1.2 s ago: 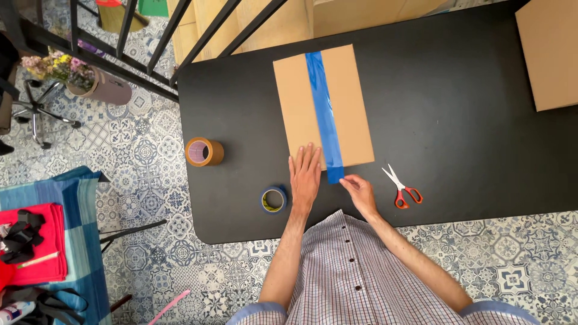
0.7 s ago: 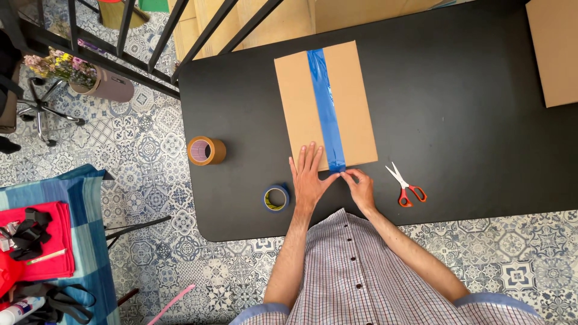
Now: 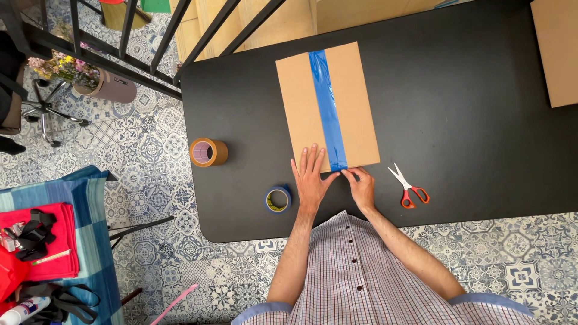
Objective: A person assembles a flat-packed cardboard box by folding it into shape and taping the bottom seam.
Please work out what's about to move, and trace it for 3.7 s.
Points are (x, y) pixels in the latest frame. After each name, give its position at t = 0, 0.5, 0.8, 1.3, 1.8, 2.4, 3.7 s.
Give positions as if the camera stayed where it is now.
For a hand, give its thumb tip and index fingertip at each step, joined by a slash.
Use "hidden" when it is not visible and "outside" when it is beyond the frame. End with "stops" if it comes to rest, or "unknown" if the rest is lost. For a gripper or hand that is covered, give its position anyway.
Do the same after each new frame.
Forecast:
cardboard box with blue tape strip: (328, 107) (328, 107) (328, 107) (328, 107) (328, 107) (328, 108) (333, 120)
left hand: (341, 173)/(324, 149) (335, 170)/(324, 149) (337, 173)/(325, 149) (338, 170)/(325, 150) (338, 170)/(325, 150) (339, 170)/(325, 149) (290, 144)/(305, 140)
right hand: (342, 170)/(344, 171) (341, 170)/(344, 172) (354, 178)/(371, 174) (342, 170)/(357, 154) (343, 169)/(357, 154) (344, 169)/(357, 153) (381, 139)/(379, 123)

